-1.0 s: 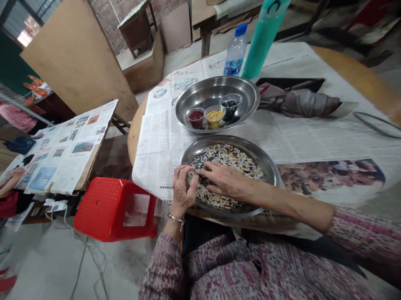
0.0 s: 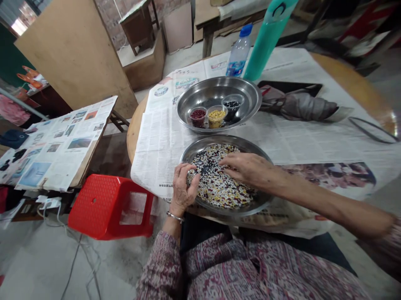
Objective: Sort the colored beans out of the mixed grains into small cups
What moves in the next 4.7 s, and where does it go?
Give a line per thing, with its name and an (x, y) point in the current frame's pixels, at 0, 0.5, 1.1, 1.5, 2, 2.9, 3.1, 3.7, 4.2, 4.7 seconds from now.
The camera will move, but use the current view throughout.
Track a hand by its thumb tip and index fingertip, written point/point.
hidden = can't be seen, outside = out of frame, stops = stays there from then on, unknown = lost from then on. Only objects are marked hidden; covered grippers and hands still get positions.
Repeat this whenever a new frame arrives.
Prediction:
left hand: (198, 175)/(197, 170) (198, 175)/(197, 170) (197, 175)/(197, 170) (197, 175)/(198, 170) (197, 175)/(198, 170) (197, 175)/(197, 171) (198, 176)/(199, 171) (224, 165)/(226, 156) (225, 173)/(231, 175) (221, 165)/(229, 161)

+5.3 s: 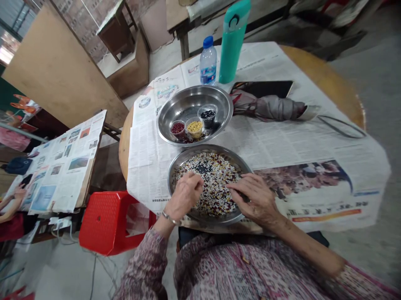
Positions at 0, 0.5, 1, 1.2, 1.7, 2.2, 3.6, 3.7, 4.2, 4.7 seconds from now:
left hand: (200, 183)/(205, 186) (211, 181)/(218, 180) (203, 175)/(203, 168) (204, 181)/(209, 180) (208, 182)/(209, 170) (201, 173)/(205, 173) (208, 184)/(215, 175) (205, 180)/(213, 169) (204, 175)/(209, 176) (215, 179)/(222, 179)

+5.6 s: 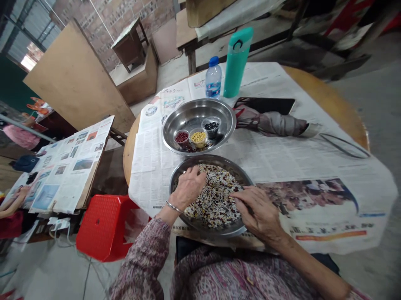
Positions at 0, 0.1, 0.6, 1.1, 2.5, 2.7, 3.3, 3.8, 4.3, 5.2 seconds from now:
left hand: (206, 180)/(205, 180) (200, 186)/(199, 185) (215, 196)/(221, 193) (212, 217)/(210, 199) (193, 200)/(197, 202) (189, 200)/(193, 199) (189, 200)/(191, 200) (187, 200)/(190, 200) (186, 199)/(189, 199) (184, 198)/(187, 195)
right hand: (237, 199)/(229, 198) (237, 200)/(229, 197) (237, 199)/(230, 198) (236, 200)/(229, 198) (226, 208)/(225, 210) (225, 186)/(221, 182) (206, 216)/(204, 216) (198, 188)/(194, 185) (225, 185)/(221, 184) (216, 186)/(212, 185)

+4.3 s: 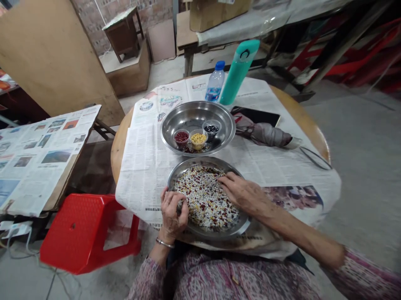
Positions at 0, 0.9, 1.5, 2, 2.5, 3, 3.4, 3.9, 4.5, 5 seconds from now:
pinch of red beans: hidden hidden (201, 198) (179, 137) (177, 137) hidden hidden hidden hidden hidden
left hand: (184, 201)/(187, 202) (182, 200)/(185, 197) (180, 200)/(185, 201) (181, 202)/(185, 201) (181, 203)/(185, 201) (182, 200)/(186, 200) (181, 199)/(185, 198) (185, 200)/(180, 191) (183, 198)/(183, 194) (183, 198)/(184, 195)
right hand: (221, 187)/(216, 186) (213, 188)/(208, 187) (203, 198)/(199, 202) (180, 136)/(179, 137) (178, 136)/(179, 139) (202, 210)/(202, 214) (199, 177)/(197, 178) (210, 179)/(205, 178) (215, 192)/(210, 192) (194, 203)/(194, 202)

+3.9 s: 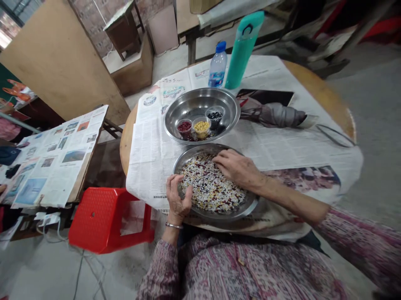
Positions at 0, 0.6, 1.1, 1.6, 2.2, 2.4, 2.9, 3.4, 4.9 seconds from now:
left hand: (189, 186)/(185, 178) (188, 185)/(187, 181) (188, 185)/(188, 182) (189, 185)/(190, 183) (189, 185)/(191, 184) (188, 185)/(190, 185) (188, 185)/(190, 185) (187, 185)/(190, 185) (181, 185)/(186, 180)
right hand: (215, 166)/(211, 166) (220, 178)/(215, 179) (200, 190)/(199, 189) (212, 178)/(206, 175) (211, 167)/(206, 166) (206, 177)/(202, 173) (226, 171)/(221, 169) (221, 196)/(222, 199) (219, 196)/(218, 201)

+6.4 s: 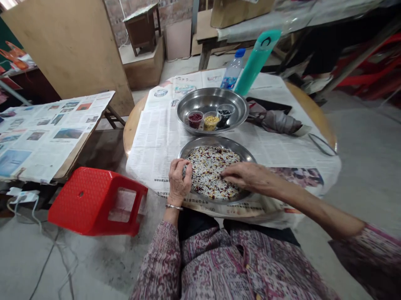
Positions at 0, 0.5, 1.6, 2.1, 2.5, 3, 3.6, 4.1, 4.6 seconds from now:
pinch of black beans: hidden hidden hidden hidden hidden (223, 166) (227, 121) (222, 110) (225, 108)
right hand: (227, 177)/(224, 180) (204, 176)/(201, 177) (219, 155)/(213, 154) (213, 180)/(209, 181) (214, 167)/(210, 164) (225, 168)/(220, 170) (227, 123)/(222, 125) (224, 111)/(220, 111) (225, 111)/(223, 116)

